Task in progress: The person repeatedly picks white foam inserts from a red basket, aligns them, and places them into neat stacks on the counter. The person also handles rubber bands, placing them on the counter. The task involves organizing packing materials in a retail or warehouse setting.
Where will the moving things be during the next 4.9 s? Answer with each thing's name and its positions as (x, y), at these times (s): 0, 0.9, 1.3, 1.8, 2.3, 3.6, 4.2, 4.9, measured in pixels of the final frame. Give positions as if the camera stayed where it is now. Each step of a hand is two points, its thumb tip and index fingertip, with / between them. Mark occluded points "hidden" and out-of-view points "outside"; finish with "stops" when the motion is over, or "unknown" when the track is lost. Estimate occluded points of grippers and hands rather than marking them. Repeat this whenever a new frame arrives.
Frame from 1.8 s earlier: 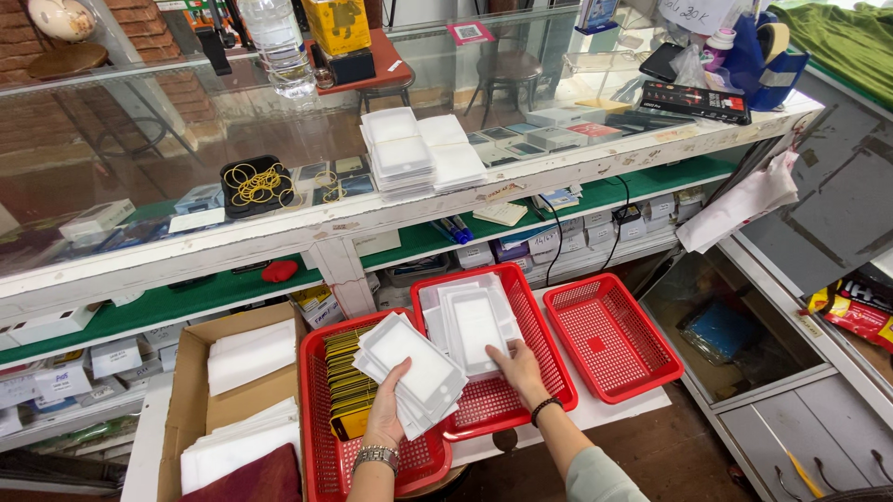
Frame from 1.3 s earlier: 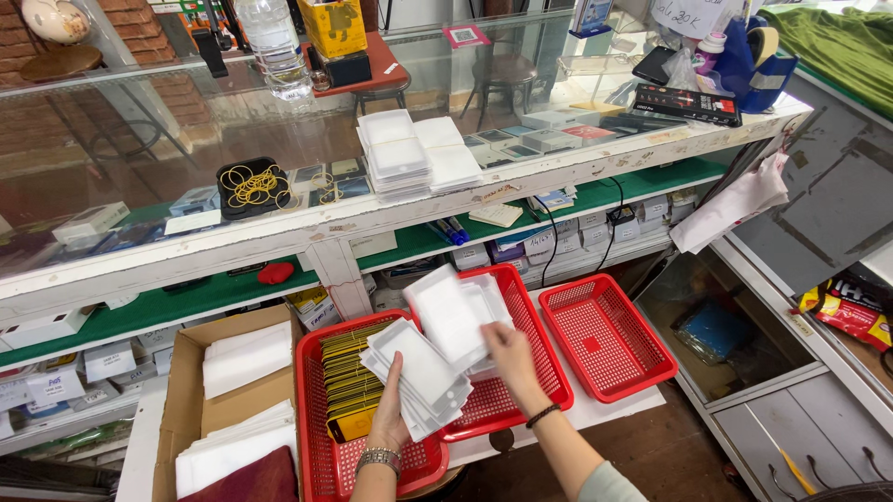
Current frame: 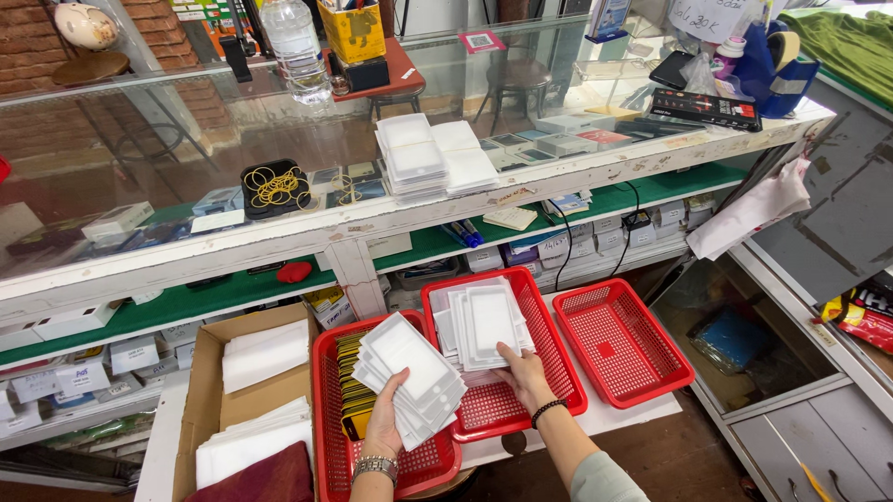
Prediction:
stack of white foam inserts: (412, 376) (466, 359) (467, 309) (470, 310) (464, 308) (432, 343) (400, 345) (402, 347)
yellow rubber band: hidden hidden hidden hidden hidden (359, 185) (359, 185) (420, 248)
left hand: (403, 372)/(414, 371) (463, 343)/(451, 349) (473, 316)/(441, 283) (474, 322)/(449, 295) (477, 315)/(446, 281) (435, 333)/(437, 334) (395, 328)/(408, 331) (390, 332)/(412, 337)
right hand: (499, 340)/(499, 340) (475, 352)/(468, 337) (475, 323)/(485, 285) (481, 337)/(493, 296) (480, 268)/(469, 263) (451, 350)/(450, 334) (369, 257)/(368, 220) (422, 250)/(422, 248)

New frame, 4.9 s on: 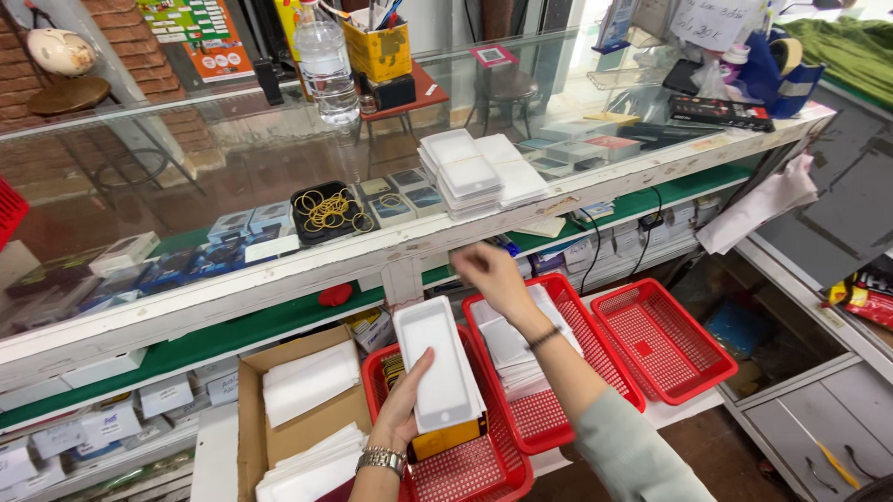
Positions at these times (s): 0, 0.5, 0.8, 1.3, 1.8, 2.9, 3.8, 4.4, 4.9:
stack of white foam inserts: (438, 363) (493, 362) (540, 365) (585, 390) (580, 331) (497, 158) stops
stack of grey-white inserts with logo: hidden hidden hidden hidden hidden hidden (492, 335) (482, 334) (467, 353)
yellow rubber band: (455, 262) (508, 330) (573, 332) (576, 381) (565, 328) (491, 158) (501, 147) stops
left hand: (430, 349)/(448, 352) (471, 350)/(486, 348) (512, 352)/(518, 349) (567, 365)/(566, 357) (535, 315)/(532, 310) (450, 218)/(419, 192) (515, 368)/(487, 316) (492, 342)/(480, 325) (458, 343)/(464, 340)
right hand: (458, 264)/(456, 262) (512, 346)/(502, 331) (588, 306)/(569, 321) (553, 357)/(538, 354) (568, 328)/(557, 324) (500, 175)/(504, 167) (558, 380)/(547, 383) (541, 368)/(566, 350) (544, 355)/(570, 342)

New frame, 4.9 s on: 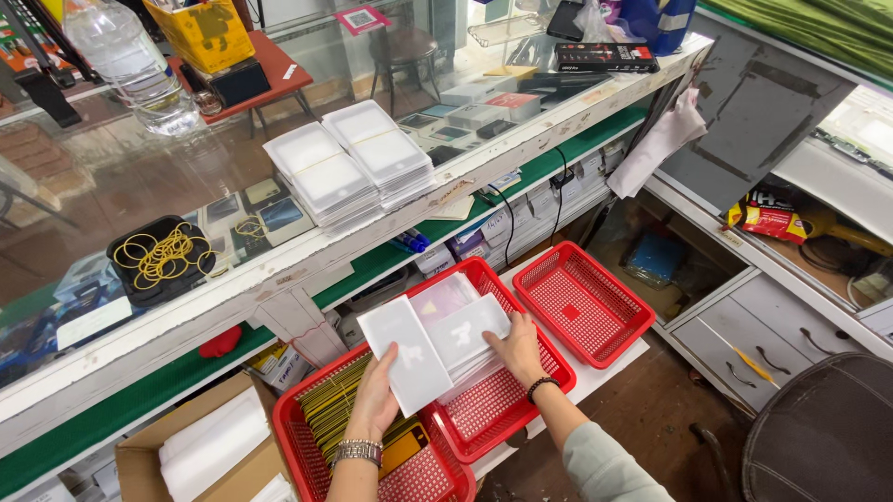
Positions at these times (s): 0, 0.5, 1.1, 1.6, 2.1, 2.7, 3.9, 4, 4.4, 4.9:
stack of grey-white inserts with logo: (405, 353) (408, 336) (438, 340) (410, 345) (433, 345) (390, 368) (438, 357) (429, 358) (407, 359) (392, 367)
left hand: (393, 346)/(401, 340) (400, 327)/(407, 324) (404, 316)/(436, 315) (394, 336)/(401, 331) (410, 328)/(428, 322) (381, 354)/(391, 353) (425, 341)/(439, 341) (424, 346)/(432, 344) (396, 351)/(406, 348) (376, 351)/(392, 352)
right hand: (484, 334)/(509, 314) (493, 282)/(496, 272) (464, 274)/(462, 268) (482, 338)/(505, 334) (450, 339)/(455, 316) (462, 350)/(469, 327) (431, 297)/(432, 283) (449, 301)/(461, 284) (477, 321)/(486, 309) (497, 262)/(499, 262)

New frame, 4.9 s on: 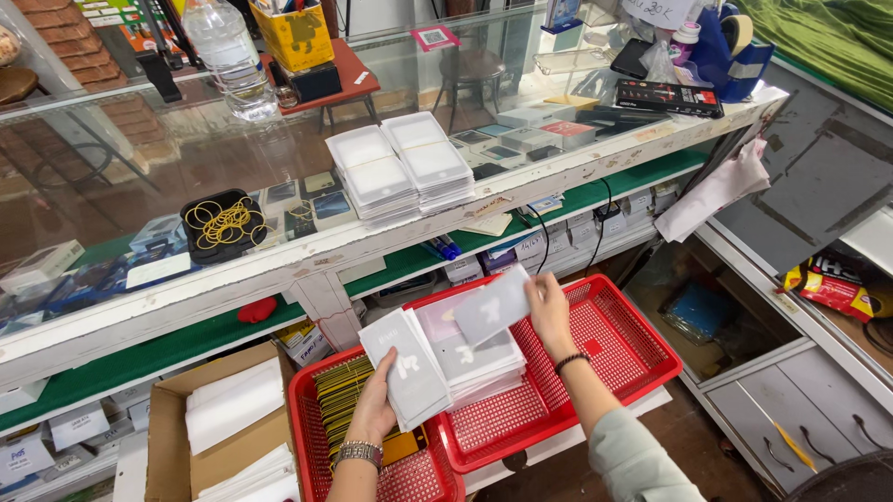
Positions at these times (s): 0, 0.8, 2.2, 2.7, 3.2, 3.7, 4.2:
stack of grey-white inserts with logo: (406, 367) (423, 366) (445, 356) (440, 361) (406, 371) (396, 370) (433, 376)
left hand: (393, 348)/(408, 352) (414, 355)/(424, 358) (416, 332)/(448, 334) (420, 340)/(435, 345) (397, 358)/(406, 359) (387, 360)/(398, 361) (403, 358)/(428, 360)
right hand: (526, 283)/(528, 284) (491, 341)/(512, 323) (451, 293)/(465, 279) (474, 316)/(482, 302) (491, 347)/(512, 339) (515, 305)/(521, 308) (455, 301)/(454, 296)

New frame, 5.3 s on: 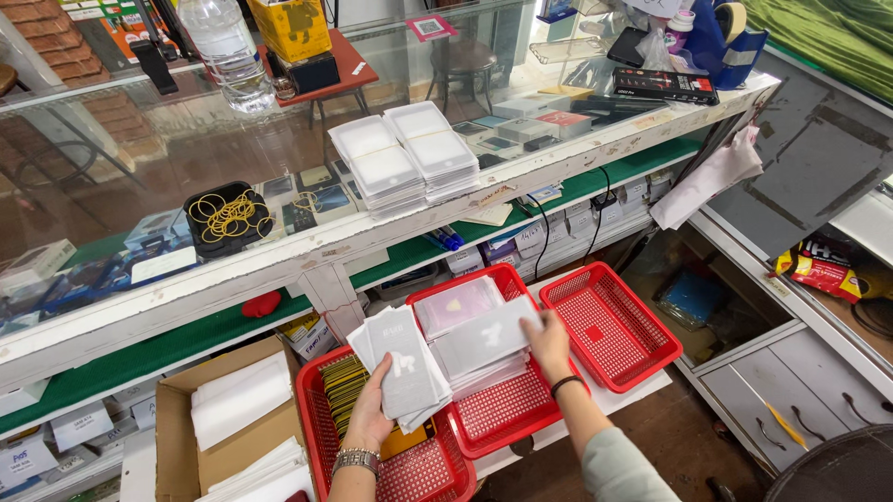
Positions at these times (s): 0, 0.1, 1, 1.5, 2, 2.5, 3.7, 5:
stack of grey-white inserts with logo: (399, 365) (399, 366) (412, 364) (414, 362) (413, 366) (401, 364) (395, 360) (462, 311)
left hand: (388, 356)/(404, 358) (388, 356)/(403, 358) (402, 359)/(413, 361) (399, 350)/(416, 357) (407, 364)/(417, 363) (388, 357)/(405, 363) (387, 364)/(398, 364) (461, 321)/(442, 301)
right hand: (521, 317)/(536, 313) (535, 289)/(542, 286) (499, 334)/(522, 328) (503, 271)/(505, 283) (497, 340)/(521, 323) (515, 270)/(517, 271) (497, 315)/(508, 309) (470, 315)/(476, 283)

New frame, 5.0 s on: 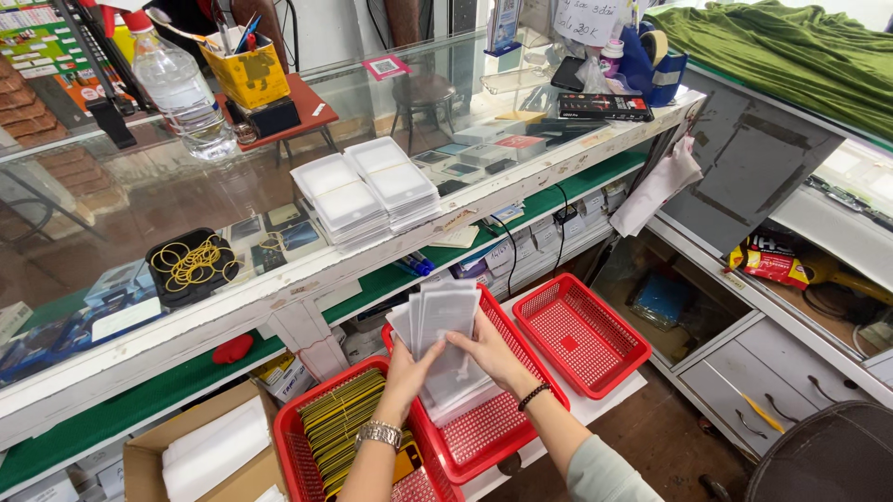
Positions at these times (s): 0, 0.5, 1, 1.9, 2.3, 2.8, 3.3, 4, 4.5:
stack of grey-white inserts with logo: (441, 335) (442, 341) (448, 333) (397, 370) (395, 376) (422, 368) (455, 364) (456, 382) (468, 329)
yellow rubber band: (268, 244) (268, 244) (268, 244) (268, 244) (298, 254) (453, 325) (483, 335) (462, 371) (472, 327)
left hand: (441, 345)/(421, 327) (444, 352)/(428, 320) (452, 348)/(436, 330) (393, 355)/(400, 355) (392, 363)/(401, 361) (412, 362)/(428, 360) (443, 356)/(460, 361) (470, 374)/(467, 349) (454, 317)/(449, 311)
right hand: (449, 338)/(452, 306) (452, 349)/(453, 321) (466, 347)/(465, 330) (302, 277)/(295, 251) (319, 262)/(317, 248) (460, 335)/(461, 320) (483, 349)/(480, 335) (450, 347)/(445, 352) (488, 346)/(481, 328)

